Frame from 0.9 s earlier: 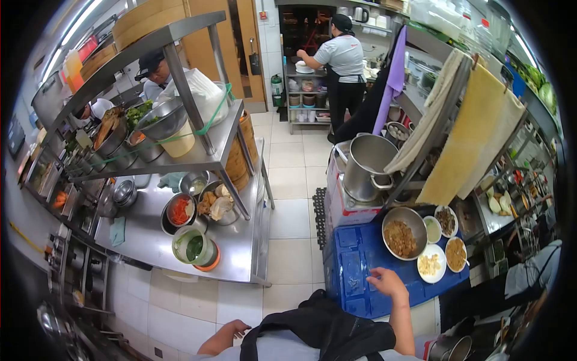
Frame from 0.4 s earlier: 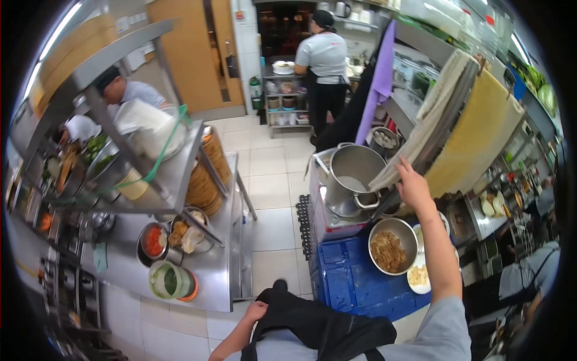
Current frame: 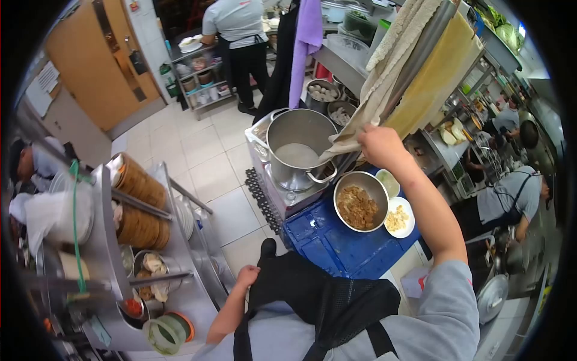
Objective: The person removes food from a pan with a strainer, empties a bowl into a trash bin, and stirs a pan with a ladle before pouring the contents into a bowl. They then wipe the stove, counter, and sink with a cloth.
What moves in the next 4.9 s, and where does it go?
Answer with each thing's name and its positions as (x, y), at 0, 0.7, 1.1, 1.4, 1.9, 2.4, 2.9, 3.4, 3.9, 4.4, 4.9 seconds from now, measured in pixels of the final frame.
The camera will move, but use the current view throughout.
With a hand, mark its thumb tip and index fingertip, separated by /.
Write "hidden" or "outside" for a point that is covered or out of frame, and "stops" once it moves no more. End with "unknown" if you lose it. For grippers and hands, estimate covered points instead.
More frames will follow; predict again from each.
large steel stockpot: (300, 149) (300, 149) (300, 149) (301, 146) (301, 159) (300, 166) (288, 170) (292, 180) (294, 189) (293, 165) (290, 155)
left hand: (260, 269)/(258, 272) (255, 211)/(253, 214) (245, 218)/(243, 221) (252, 205)/(251, 208) (260, 156)/(265, 166) (270, 157)/(260, 163) (278, 136)/(271, 120) (282, 144)/(275, 129) (283, 150)/(276, 134) (284, 130)/(279, 119) (287, 124)/(282, 117)
right hand: (369, 146)/(366, 143) (367, 164)/(368, 157) (328, 169)/(344, 166) (322, 162)/(333, 169) (323, 176)/(336, 177) (322, 186)/(336, 183) (313, 194)/(329, 187) (313, 202)/(330, 197) (315, 210)/(330, 206) (321, 226)/(332, 220) (321, 264)/(326, 264)

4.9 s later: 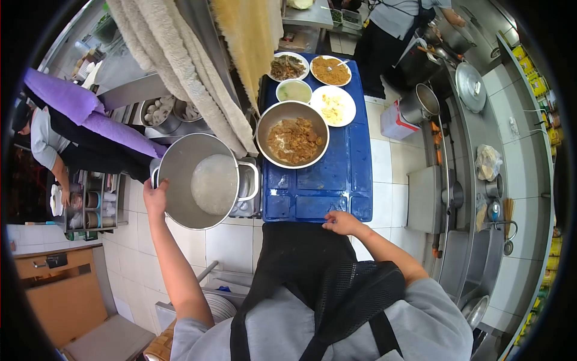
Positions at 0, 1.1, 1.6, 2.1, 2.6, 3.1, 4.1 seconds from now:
left hand: (168, 178)/(158, 176) (191, 214)/(188, 224) (262, 241)/(269, 248) (329, 260)/(323, 261) (343, 246)/(336, 244) (451, 208)/(449, 207) (498, 165)/(495, 162)
right hand: (325, 227)/(328, 218) (336, 225)/(339, 219) (348, 240)/(349, 238) (393, 259)/(393, 255) (440, 266)/(438, 263) (471, 252)/(469, 249) (482, 209)/(486, 201)

